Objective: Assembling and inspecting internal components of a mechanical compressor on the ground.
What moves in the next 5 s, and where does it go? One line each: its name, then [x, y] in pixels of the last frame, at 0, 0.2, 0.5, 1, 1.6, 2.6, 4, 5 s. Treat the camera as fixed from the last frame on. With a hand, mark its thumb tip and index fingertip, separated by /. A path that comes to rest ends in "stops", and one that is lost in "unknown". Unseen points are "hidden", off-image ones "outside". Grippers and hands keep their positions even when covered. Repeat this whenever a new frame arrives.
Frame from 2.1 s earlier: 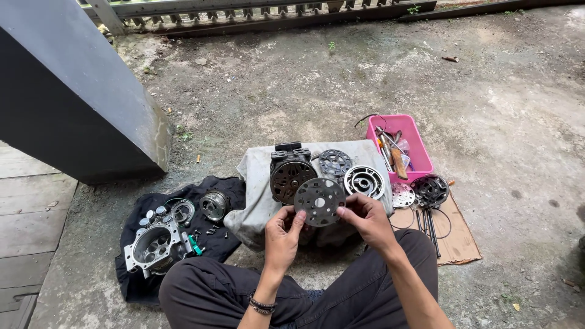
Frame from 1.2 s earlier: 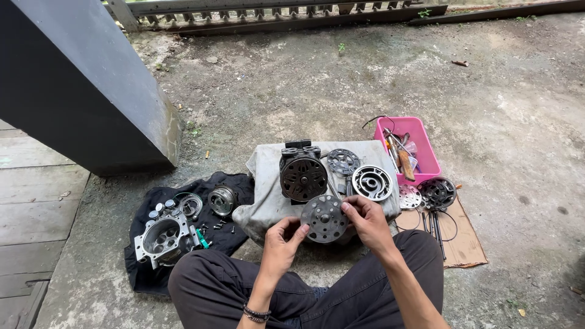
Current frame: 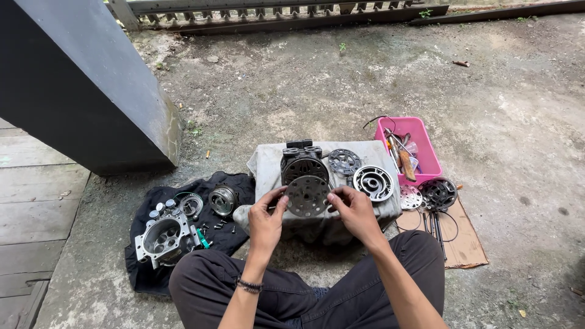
round perforated metal valve plate: [307, 196] [306, 185] stops
left hand: [286, 197]/[287, 188] [286, 186]/[286, 176] [285, 182]/[286, 173] [284, 182]/[285, 174] [285, 183]/[284, 176] [286, 184]/[281, 178] [287, 183]/[286, 181] [287, 182]/[287, 180]
right hand: [330, 196]/[330, 197] [328, 185]/[329, 186] [328, 181]/[328, 183] stops

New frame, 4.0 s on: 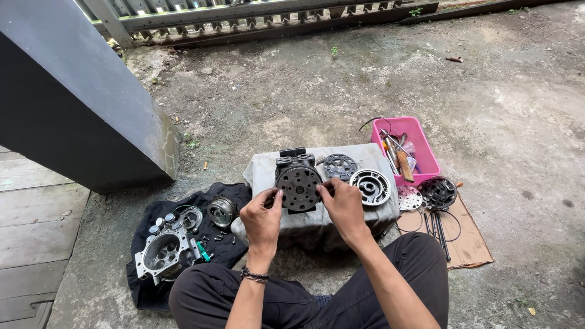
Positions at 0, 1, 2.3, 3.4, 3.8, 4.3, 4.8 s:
left hand: [279, 193]/[278, 191] [279, 191]/[279, 190] [279, 194]/[281, 193] [301, 207]/[296, 190] [301, 204]/[295, 191] [297, 206]/[290, 191] [293, 188]/[278, 167]
right hand: [319, 188]/[320, 190] [317, 187]/[322, 192] [316, 187]/[324, 193] [332, 214]/[335, 214] [344, 219]/[345, 219] [340, 201]/[342, 191] [337, 200]/[341, 195]

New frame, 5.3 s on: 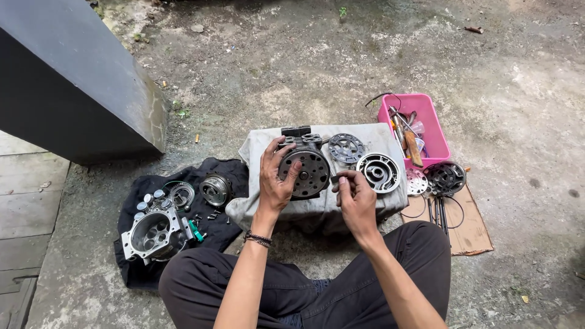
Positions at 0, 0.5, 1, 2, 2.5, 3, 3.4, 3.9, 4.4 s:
right hand: [343, 179]/[337, 175] [321, 179]/[325, 181] [317, 176]/[321, 177] [316, 176]/[317, 176] [317, 177]/[317, 175] [317, 178]/[317, 176] [316, 180]/[316, 176] [318, 180]/[318, 179] [318, 178]/[321, 178]

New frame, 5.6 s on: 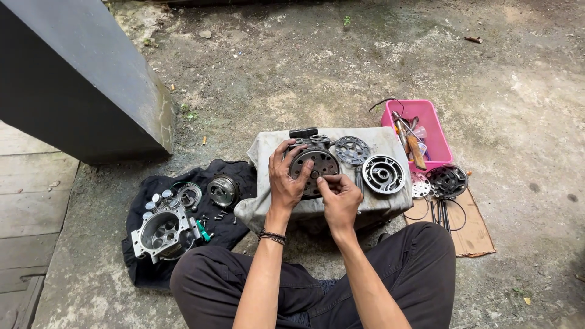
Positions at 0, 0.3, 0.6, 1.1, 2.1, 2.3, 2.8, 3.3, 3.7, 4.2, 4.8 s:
left hand: [313, 161]/[308, 145] [313, 161]/[307, 145] [314, 162]/[308, 146] [314, 161]/[308, 146] [314, 161]/[308, 145] [314, 162]/[307, 145] [313, 161]/[306, 145] [312, 161]/[307, 145] [292, 155]/[306, 141] [312, 159]/[306, 144] [311, 158]/[306, 144]
right hand: [322, 178]/[324, 177] [321, 179]/[323, 178] [320, 177]/[323, 176] [315, 180]/[318, 179] [315, 180]/[318, 180] [314, 181]/[318, 180] [312, 181]/[317, 181] [319, 179]/[323, 178] [312, 183]/[317, 180] stops

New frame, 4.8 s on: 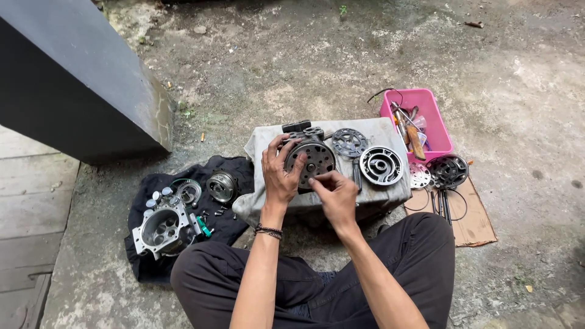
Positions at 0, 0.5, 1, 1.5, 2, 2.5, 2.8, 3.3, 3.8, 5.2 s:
left hand: [308, 153]/[302, 138] [307, 153]/[303, 140] [282, 155]/[301, 137] [293, 163]/[302, 139] [306, 164]/[302, 140] [306, 161]/[302, 139] [307, 163]/[302, 141] [306, 162]/[301, 139] [307, 162]/[302, 140] [303, 181]/[299, 138]
right hand: [310, 183]/[313, 178] [306, 184]/[309, 179] [306, 181]/[310, 177] [307, 184]/[309, 181] [315, 178]/[317, 175] [313, 176]/[317, 173] [312, 175]/[316, 173] [311, 174]/[314, 173] [313, 173]/[317, 172] [346, 190]/[350, 189]

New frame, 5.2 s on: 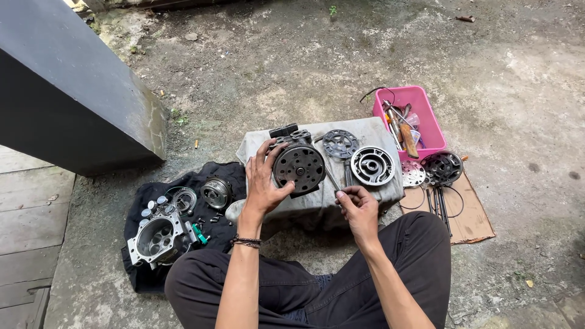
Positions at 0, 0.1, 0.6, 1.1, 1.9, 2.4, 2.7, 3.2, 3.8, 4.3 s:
left hand: [295, 185]/[288, 143] [296, 184]/[289, 142] [303, 185]/[288, 143] [309, 181]/[288, 143] [308, 181]/[289, 143] [308, 183]/[289, 144] [317, 176]/[292, 142] [316, 176]/[293, 146] [313, 174]/[293, 147] [307, 172]/[294, 145]
right hand: [339, 192]/[342, 191] [331, 190]/[335, 188] [311, 180]/[314, 178] [313, 170]/[315, 170] [314, 165]/[315, 163] [328, 159]/[328, 154] [319, 161]/[318, 157] [315, 161]/[312, 154] [305, 160]/[302, 159] [301, 159]/[296, 153]

